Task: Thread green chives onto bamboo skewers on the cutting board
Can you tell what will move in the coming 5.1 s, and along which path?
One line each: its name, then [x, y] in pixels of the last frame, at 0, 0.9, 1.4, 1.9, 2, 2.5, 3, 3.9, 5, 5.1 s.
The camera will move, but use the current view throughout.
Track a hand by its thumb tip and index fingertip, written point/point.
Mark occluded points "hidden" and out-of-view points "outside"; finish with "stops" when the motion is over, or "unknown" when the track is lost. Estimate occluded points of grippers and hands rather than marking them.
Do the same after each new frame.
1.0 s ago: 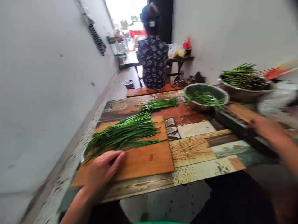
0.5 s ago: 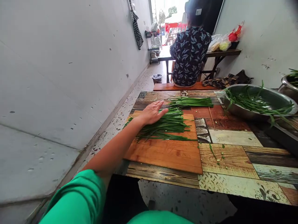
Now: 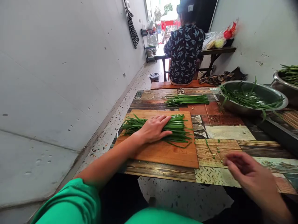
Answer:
bamboo skewer: hidden [199, 138] [202, 141] [191, 157] [188, 158] [189, 158] [190, 159] [189, 158] [187, 156] [187, 156]
large pile of green chives: [157, 128] [160, 121] [160, 124] stops
small bunch of green chives: hidden hidden hidden hidden hidden [149, 152] [149, 151] [151, 151] [174, 154] [174, 155]
left hand: [172, 134]/[171, 116] [168, 120]/[162, 105] [168, 131]/[167, 112] [179, 141]/[177, 141] [180, 140]/[178, 142] [177, 142]/[178, 143] [177, 142]/[179, 143] [178, 144]/[181, 146] [174, 139]/[174, 141] [174, 139]/[174, 141]
right hand: [227, 162]/[228, 155] [211, 160]/[205, 153] [211, 161]/[205, 155] [204, 185]/[197, 170] [203, 187]/[196, 171] [203, 186]/[196, 170] [204, 185]/[197, 171] [200, 178]/[192, 164] stops

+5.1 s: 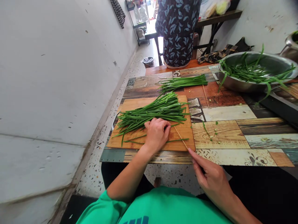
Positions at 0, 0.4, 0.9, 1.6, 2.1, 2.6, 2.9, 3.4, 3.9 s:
bamboo skewer: [183, 141] [183, 141] [183, 139] [187, 139] [190, 140] [191, 144] stops
left hand: [169, 126]/[170, 128] [170, 126]/[171, 128] [178, 135]/[178, 137] [175, 120]/[175, 119] [179, 123]/[178, 124] [177, 127]/[176, 126] [172, 126]/[172, 126] [181, 126]/[179, 128] [179, 125]/[180, 127]
right hand: [197, 162]/[187, 148] [196, 162]/[187, 149] [194, 157]/[187, 145] [197, 159]/[192, 147] [200, 161]/[194, 148] [204, 165]/[197, 152] stops

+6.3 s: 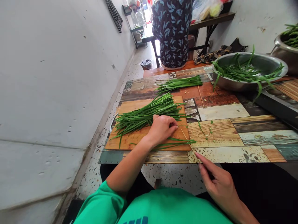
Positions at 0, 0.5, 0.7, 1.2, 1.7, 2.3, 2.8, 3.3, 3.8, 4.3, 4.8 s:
left hand: [176, 126]/[176, 128] [176, 127]/[177, 129] [176, 126]/[178, 129] [179, 129]/[181, 132] [171, 122]/[171, 124] [174, 122]/[174, 123] [175, 123]/[173, 125] [175, 124]/[176, 125] [175, 125]/[176, 126] stops
right hand: [201, 166]/[195, 153] [201, 164]/[194, 151] [201, 165]/[194, 152] [200, 162]/[193, 149] [197, 159]/[190, 147] [197, 159]/[191, 147] [197, 158]/[192, 147] [198, 160]/[193, 148] [200, 162]/[194, 150] stops

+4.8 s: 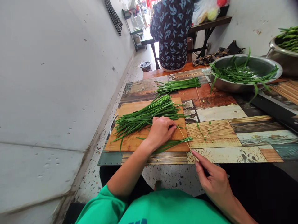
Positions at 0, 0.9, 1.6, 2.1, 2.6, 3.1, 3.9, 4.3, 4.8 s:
right hand: [198, 163]/[191, 150] [198, 164]/[191, 151] [198, 163]/[192, 150] [198, 163]/[191, 151] [198, 162]/[192, 150] [195, 157]/[189, 145] stops

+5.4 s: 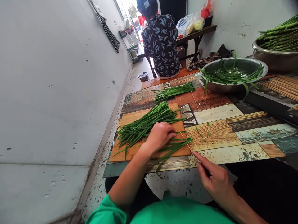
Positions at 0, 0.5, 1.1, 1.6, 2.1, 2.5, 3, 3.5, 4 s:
bamboo skewer: [188, 145] [188, 145] [188, 143] [189, 146] [188, 143] [172, 156] [179, 143] [182, 145] [183, 143]
small bunch of green chives: [173, 147] [173, 149] [171, 147] [169, 143] [166, 141] [152, 147] [159, 145] [162, 145] [163, 144]
left hand: [175, 134]/[175, 133] [175, 131]/[176, 132] [176, 132]/[178, 134] [174, 151]/[169, 135] [142, 150]/[145, 151] [143, 165]/[127, 129] [142, 151]/[143, 144] [162, 116]/[163, 115] [160, 114]/[161, 113]
right hand: [199, 164]/[192, 152] [201, 165]/[192, 154] [199, 161]/[191, 151] [195, 157]/[189, 147] [201, 163]/[193, 146] [189, 188]/[171, 164] [187, 162]/[182, 151] [191, 160]/[185, 151] [191, 157]/[186, 148]

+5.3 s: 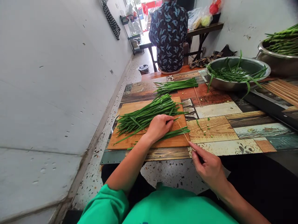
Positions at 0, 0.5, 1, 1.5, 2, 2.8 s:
bamboo skewer: [185, 134] [185, 133] [191, 143] [187, 138] [185, 137] [184, 136]
left hand: [172, 121]/[175, 120] [172, 124]/[179, 124] [169, 135]/[168, 135] [167, 125]/[169, 126] [171, 123]/[173, 123] [174, 126]/[178, 127]
right hand: [194, 152]/[188, 142] [194, 148]/[187, 138] [198, 162]/[192, 149] [196, 158]/[189, 147] [195, 156]/[188, 145] [193, 151]/[186, 142]

